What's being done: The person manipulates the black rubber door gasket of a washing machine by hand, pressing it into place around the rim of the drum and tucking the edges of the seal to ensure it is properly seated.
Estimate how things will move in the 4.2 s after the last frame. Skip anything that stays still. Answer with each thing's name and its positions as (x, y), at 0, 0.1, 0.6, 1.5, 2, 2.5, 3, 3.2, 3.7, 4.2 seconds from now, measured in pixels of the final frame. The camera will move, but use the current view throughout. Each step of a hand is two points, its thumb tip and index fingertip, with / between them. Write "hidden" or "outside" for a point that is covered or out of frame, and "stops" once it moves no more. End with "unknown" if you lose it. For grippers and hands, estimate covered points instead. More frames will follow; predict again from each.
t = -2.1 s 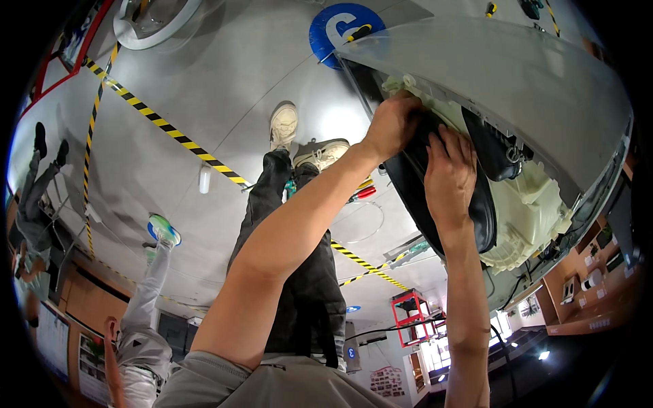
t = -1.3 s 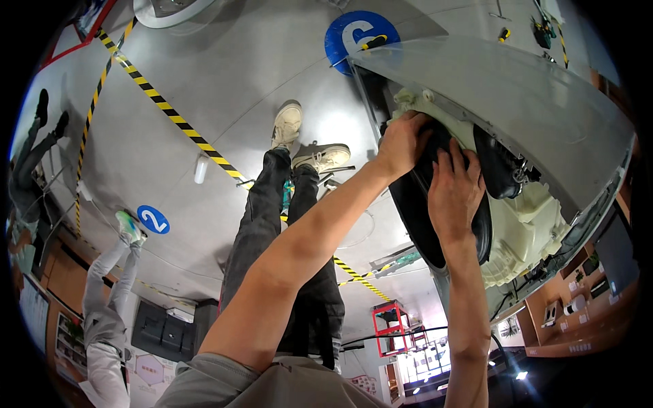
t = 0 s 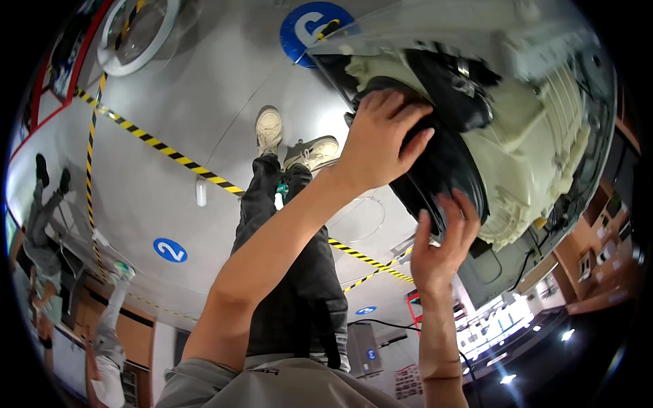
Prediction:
black rubber door gasket: (423, 163) (436, 168) (443, 178) (445, 203) (443, 202) (445, 190) (449, 186) (448, 186) (447, 185) (448, 179)
left hand: (425, 132)/(426, 106) (447, 164)/(455, 142) (437, 164)/(447, 138) (430, 165)/(446, 148) (431, 162)/(440, 159) (440, 158)/(448, 158) (443, 157)/(462, 153) (440, 158)/(461, 154) (441, 165)/(455, 160) (453, 161)/(463, 156)
right hand: (429, 211)/(445, 190) (453, 215)/(478, 198) (440, 203)/(468, 187) (455, 228)/(474, 222) (450, 225)/(472, 220) (451, 209)/(469, 203) (460, 192)/(479, 189) (461, 194)/(475, 188) (460, 191)/(471, 181) (459, 187)/(473, 183)

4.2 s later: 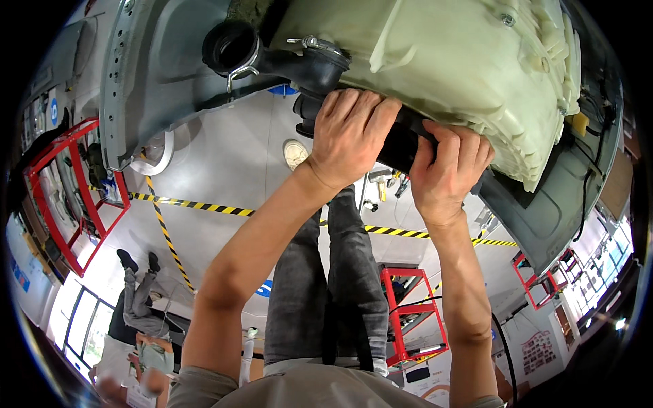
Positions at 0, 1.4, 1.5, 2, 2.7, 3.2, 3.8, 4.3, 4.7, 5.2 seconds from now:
black rubber door gasket: (393, 138) (426, 163) (422, 161) (379, 142) (349, 146) (356, 132) (381, 136) (376, 112) (384, 92) (374, 93)
left hand: (387, 117)/(391, 103) (362, 113)/(357, 97) (359, 113)/(355, 97) (343, 135)/(326, 115) (316, 150)/(310, 143) (338, 120)/(304, 101) (325, 111)/(314, 84) (304, 116)/(296, 89) (241, 56)/(237, 38) (252, 56)/(249, 34)
right hand: (423, 136)/(427, 124) (470, 189)/(490, 178) (467, 181)/(488, 168) (410, 160)/(427, 127) (391, 96)/(401, 87) (413, 151)/(431, 127) (437, 90)/(434, 84) (323, 85)/(316, 75) (339, 78)/(339, 66) (330, 85)/(327, 73)

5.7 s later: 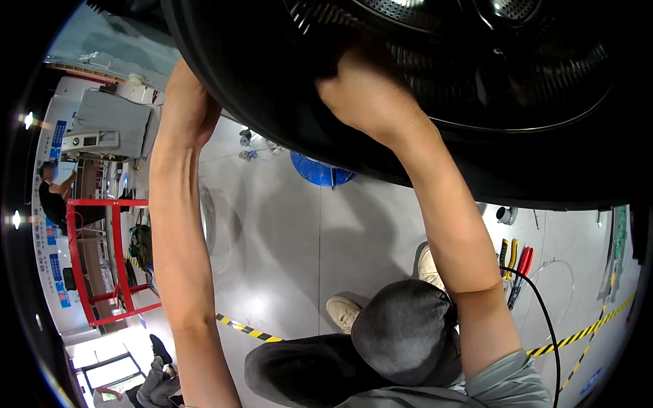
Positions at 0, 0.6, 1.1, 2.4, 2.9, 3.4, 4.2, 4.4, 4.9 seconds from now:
black rubber door gasket: (423, 71) (428, 49) (390, 54) (445, 56) (447, 57) (444, 49) (412, 45) (417, 43) (424, 47)
left hand: (221, 48)/(234, 40) (254, 18)/(274, 33) (283, 38)/(281, 28) (235, 80)/(232, 60) (242, 82)/(242, 68) (244, 82)/(235, 63) (279, 49)/(274, 24) (239, 54)/(245, 39) (251, 70)/(232, 49)
right hand: (316, 70)/(309, 54) (327, 72)/(325, 49) (369, 76)/(369, 64) (347, 64)/(338, 64) (352, 59)/(342, 52) (329, 60)/(322, 48) (321, 68)/(315, 36) (319, 68)/(314, 40) (345, 61)/(329, 40)

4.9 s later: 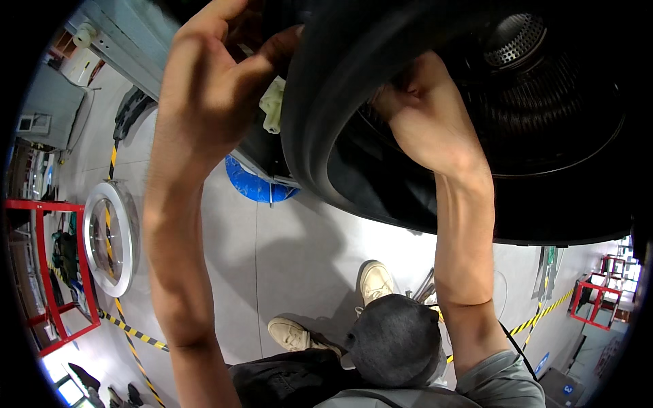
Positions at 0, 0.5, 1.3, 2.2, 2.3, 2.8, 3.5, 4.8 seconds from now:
black rubber door gasket: (464, 102) (471, 102) (470, 102) (466, 104) (467, 104) (485, 94) (510, 99) (482, 90)
left hand: (245, 61)/(222, 26) (317, 37)/outside (319, 26)/outside (250, 53)/(266, 15) (272, 51)/(286, 3) (274, 48)/(270, 8) (298, 62)/(289, 20) (273, 41)/(269, 11)
right hand: (361, 82)/(351, 52) (366, 69)/(365, 38) (360, 92)/(361, 70) (339, 101)/(350, 91) (343, 97)/(352, 91) (336, 19)/outside (350, 43)/(358, 20) (345, 14)/outside

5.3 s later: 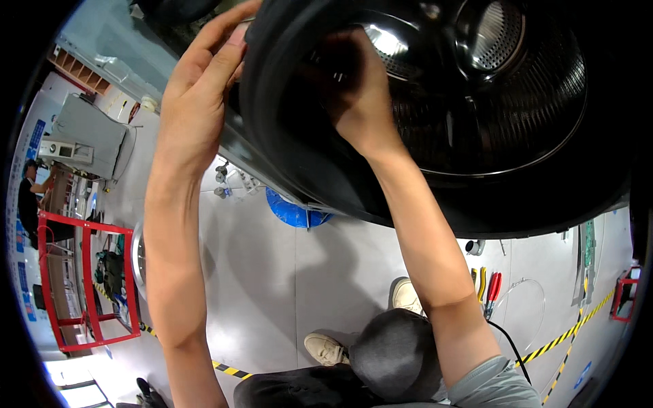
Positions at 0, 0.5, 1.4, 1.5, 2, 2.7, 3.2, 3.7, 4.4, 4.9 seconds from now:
black rubber door gasket: (439, 102) (434, 112) (428, 109) (435, 107) (432, 101) (452, 89) (443, 82) (440, 79) (424, 103) (436, 103)
left hand: (228, 57)/(236, 34) (254, 52)/(261, 19) (262, 44)/(254, 13) (262, 45)/(254, 14) (258, 41)/(248, 12) (274, 30)/(275, 23) (282, 32)/(277, 26) (273, 19)/(269, 11) (272, 45)/(263, 16) (273, 53)/(263, 13)
right hand: (301, 76)/(321, 49) (286, 76)/(304, 57) (306, 64)/(309, 33) (313, 57)/(324, 19) (314, 35)/outside (325, 32)/(334, 11) (341, 31)/(362, 6) (348, 26)/(370, 0) outside outside

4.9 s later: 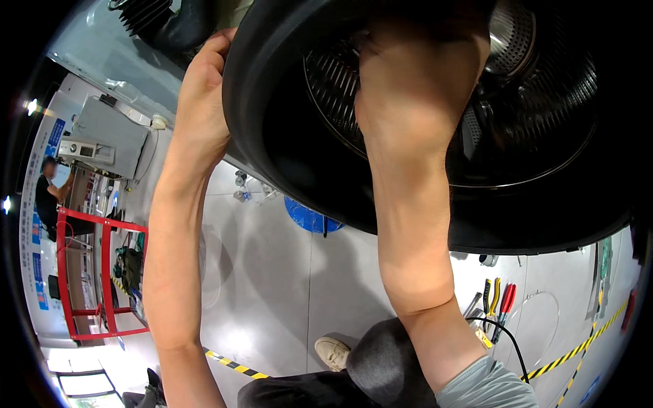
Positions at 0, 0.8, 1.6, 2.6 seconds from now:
black rubber door gasket: (431, 112) (420, 116) (443, 102) (456, 84)
left hand: (266, 70)/(257, 29) (262, 48)/(256, 34) (258, 54)/(252, 36) outside

